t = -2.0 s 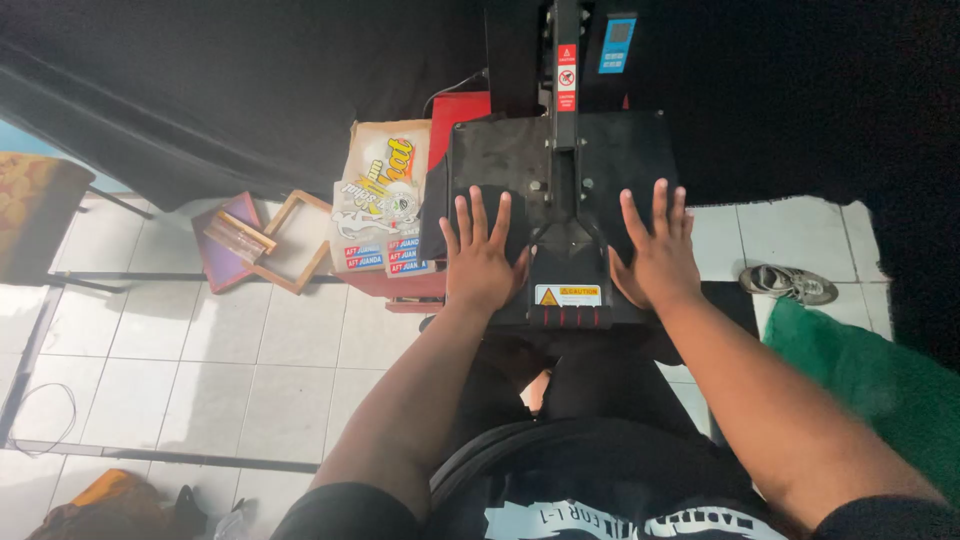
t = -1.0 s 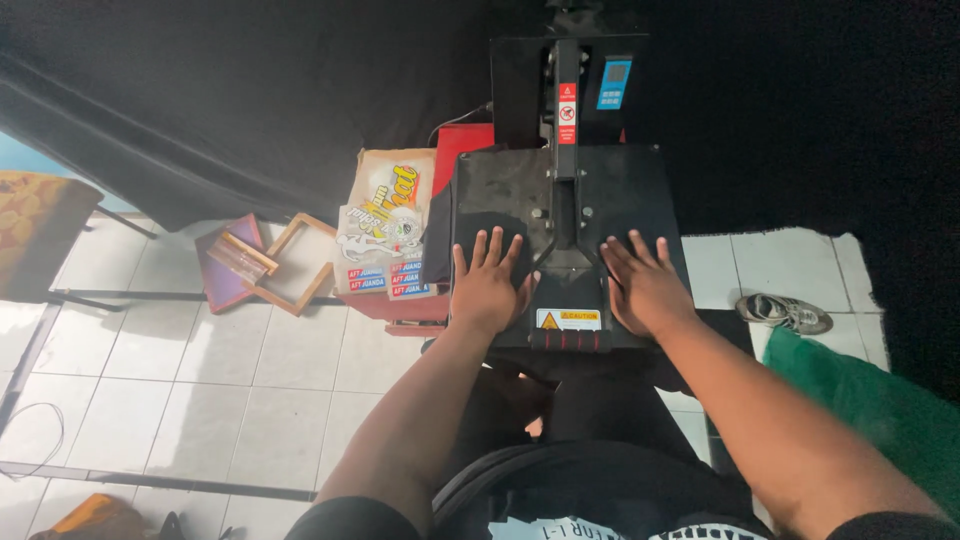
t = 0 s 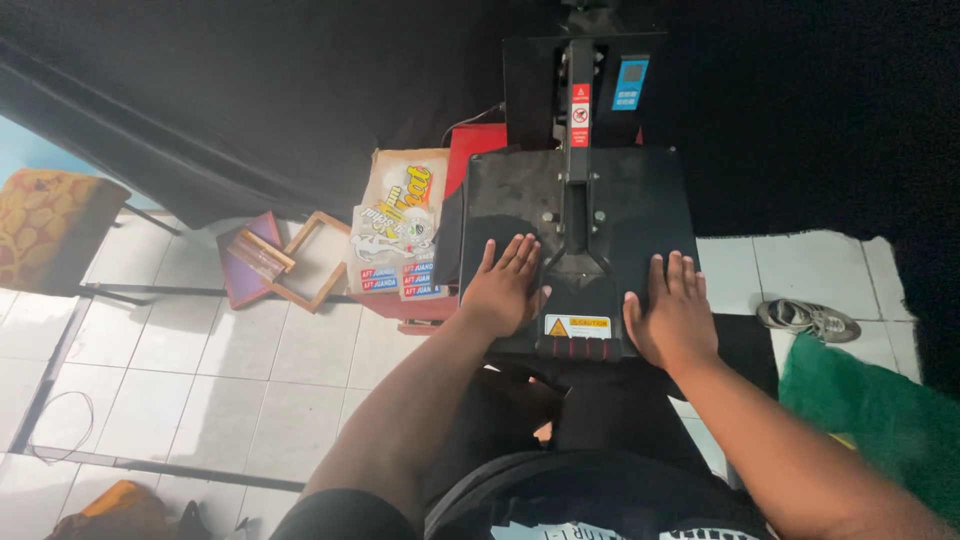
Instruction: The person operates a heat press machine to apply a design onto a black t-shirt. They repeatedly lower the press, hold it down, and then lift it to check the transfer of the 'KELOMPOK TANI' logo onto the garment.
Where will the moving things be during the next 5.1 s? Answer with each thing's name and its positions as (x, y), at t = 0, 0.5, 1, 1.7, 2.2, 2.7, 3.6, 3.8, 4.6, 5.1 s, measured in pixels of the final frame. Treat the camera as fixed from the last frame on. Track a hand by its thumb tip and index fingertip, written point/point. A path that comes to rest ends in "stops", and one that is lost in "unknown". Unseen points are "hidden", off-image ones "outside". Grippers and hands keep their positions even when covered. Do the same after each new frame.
left hand: (552, 289)/(539, 247) (525, 299)/(490, 260) (515, 314)/(512, 286) (530, 327)/(515, 280) (531, 327)/(517, 282) (528, 325)/(515, 281) (520, 325)/(515, 282) (519, 327)/(514, 285) (479, 326)/(493, 316) (462, 335)/(472, 340)
right hand: (628, 295)/(657, 261) (630, 296)/(654, 263) (606, 362)/(602, 333) (600, 353)/(604, 332) (695, 326)/(700, 292) (598, 358)/(600, 328) (594, 353)/(610, 327) (599, 355)/(612, 322) (703, 332)/(699, 353) (705, 337)/(700, 352)

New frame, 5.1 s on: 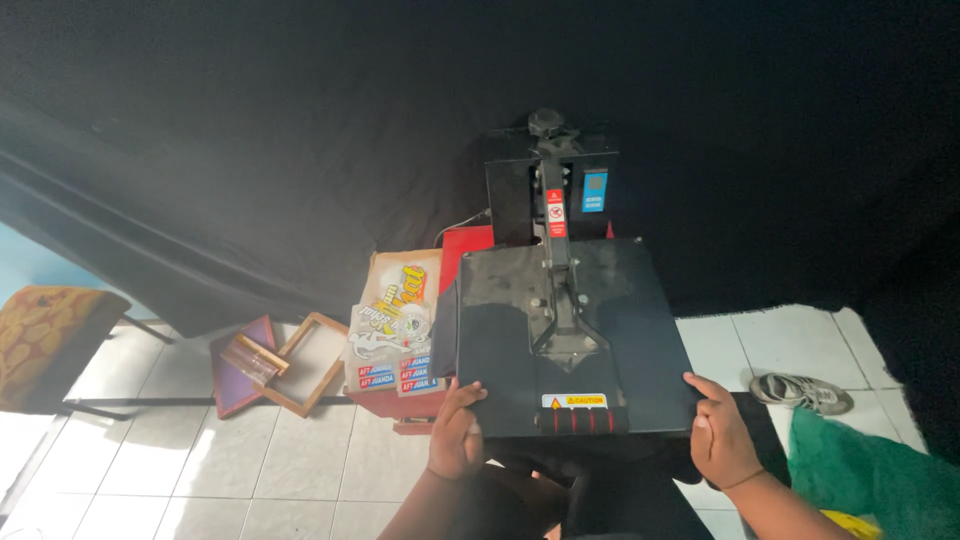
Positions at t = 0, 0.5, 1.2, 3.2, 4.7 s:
black heat press lid with handle: (564, 333) (569, 320) (583, 264) (559, 268) (589, 263)
left hand: (465, 424)/(475, 429) (467, 398)/(469, 405) (442, 280)/(449, 290) outside (507, 383)/(496, 359)
right hand: (699, 412)/(698, 429) (719, 387)/(707, 387) (747, 250)/(717, 252) (728, 249)/(702, 247) (623, 385)/(615, 362)

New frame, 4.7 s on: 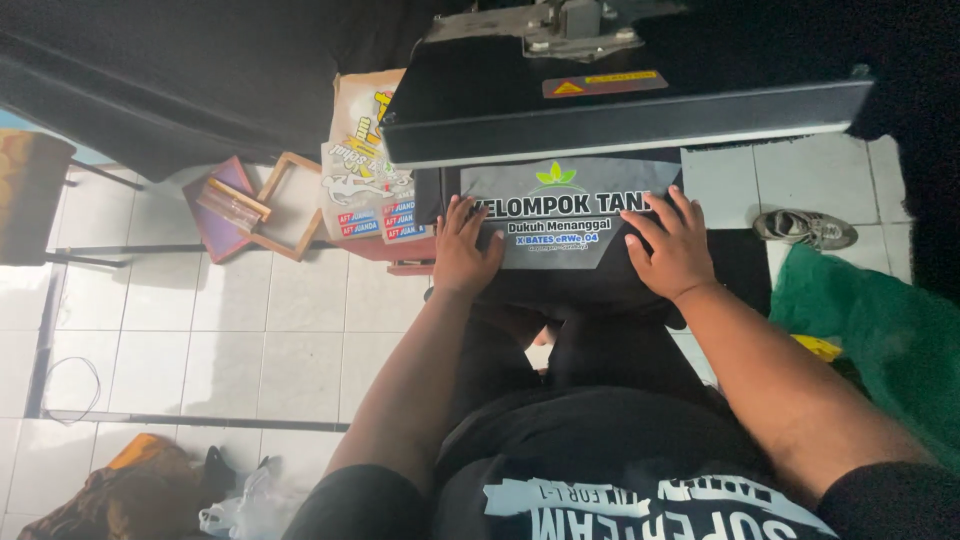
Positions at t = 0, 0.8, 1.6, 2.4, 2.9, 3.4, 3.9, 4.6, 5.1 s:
KELOMPOK TANI logo transfer film: (561, 214) (518, 214) (567, 238) (567, 226) stops
left hand: (500, 238)/(488, 211) (502, 244)/(500, 222) (473, 247)/(462, 221) (491, 250)/(476, 215) (496, 257)/(475, 214) (498, 258)/(472, 213) (473, 246)/(436, 213) (406, 230)/(417, 229) (408, 273)/(405, 236)
right hand: (630, 238)/(624, 213) (588, 242)/(647, 183) (642, 234)/(677, 179) (634, 244)/(630, 217) (634, 247)/(635, 217) (635, 247)/(637, 216) (688, 226)/(717, 199) (729, 207)/(725, 213) (736, 217)/(731, 217)

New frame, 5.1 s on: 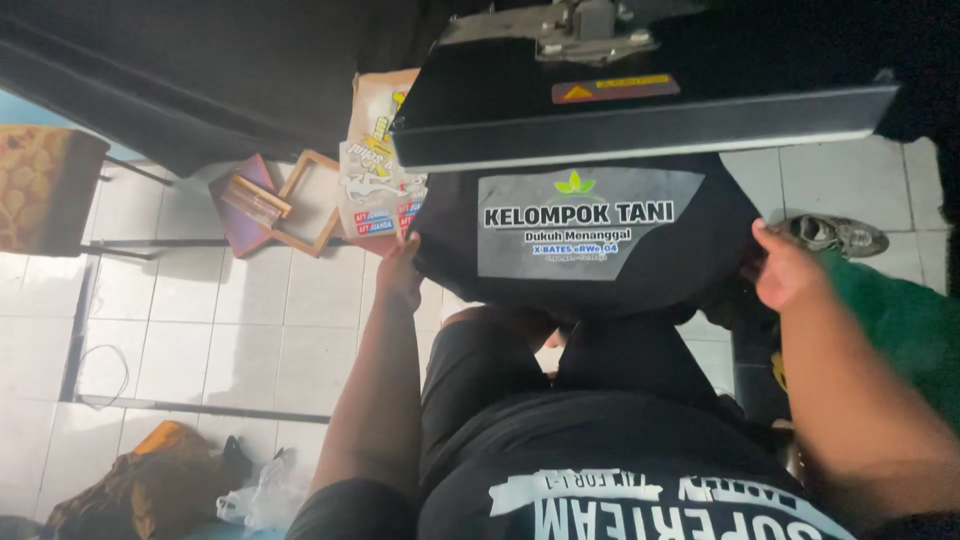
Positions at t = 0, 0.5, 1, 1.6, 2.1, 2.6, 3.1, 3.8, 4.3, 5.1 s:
black heat press lid with handle: (624, 90) (624, 90) (624, 90) (624, 90) (624, 90) (624, 90) (624, 90) (606, 82) (603, 99) (580, 175)
left hand: (419, 270)/(417, 233) (444, 277)/(451, 290) (448, 280)/(421, 272) (496, 287)/(482, 250) (497, 286)/(479, 251) (495, 286)/(479, 250) (495, 286)/(477, 248) (434, 61)/(410, 110) (391, 126)/(407, 107) (466, 249)/(451, 270)
right hand: (753, 219)/(748, 219) (724, 290)/(734, 296) (730, 284)/(738, 264) (660, 286)/(663, 244) (659, 286)/(662, 245) (659, 286)/(661, 245) (659, 285)/(660, 245) (863, 91)/(837, 66) (833, 66)/(836, 94) (696, 252)/(726, 263)

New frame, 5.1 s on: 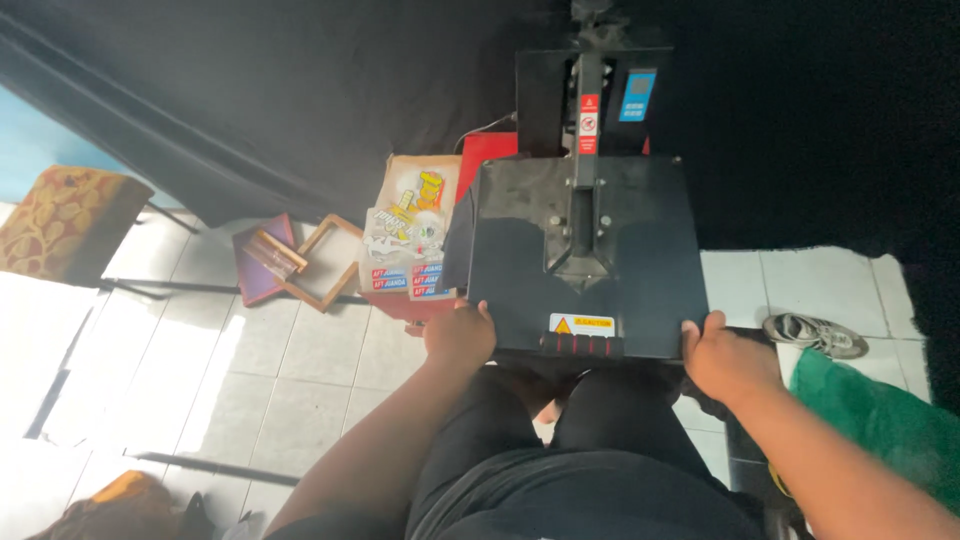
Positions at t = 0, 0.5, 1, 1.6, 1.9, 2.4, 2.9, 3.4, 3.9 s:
left hand: (480, 306)/(463, 326) (481, 308)/(463, 323) (538, 283)/(526, 243) (543, 287)/(525, 234) (550, 289)/(534, 250) (545, 289)/(523, 236) (550, 291)/(534, 252) stops
right hand: (686, 326)/(714, 339) (689, 324)/(713, 343) (632, 291)/(647, 251) (628, 293)/(649, 240) (622, 295)/(631, 258) (629, 293)/(649, 242) (628, 298)/(633, 266) (628, 274)/(633, 243) (624, 312)/(647, 272)

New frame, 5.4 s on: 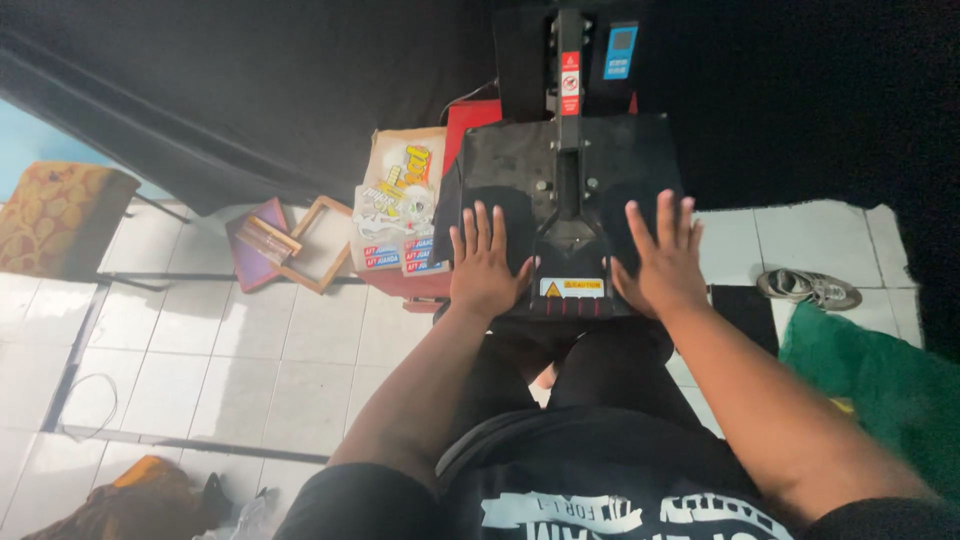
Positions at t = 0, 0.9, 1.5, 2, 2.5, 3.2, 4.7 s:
left hand: (536, 260)/(496, 210) (538, 261)/(510, 205) (542, 261)/(519, 217) (543, 261)/(524, 219) (541, 260)/(509, 205) (543, 259)/(524, 219) (542, 259)/(521, 215)
right hand: (613, 263)/(632, 206) (613, 260)/(632, 202) (615, 262)/(616, 215) (613, 260)/(611, 218) (617, 257)/(630, 200) (611, 257)/(615, 218) (609, 260)/(614, 222)

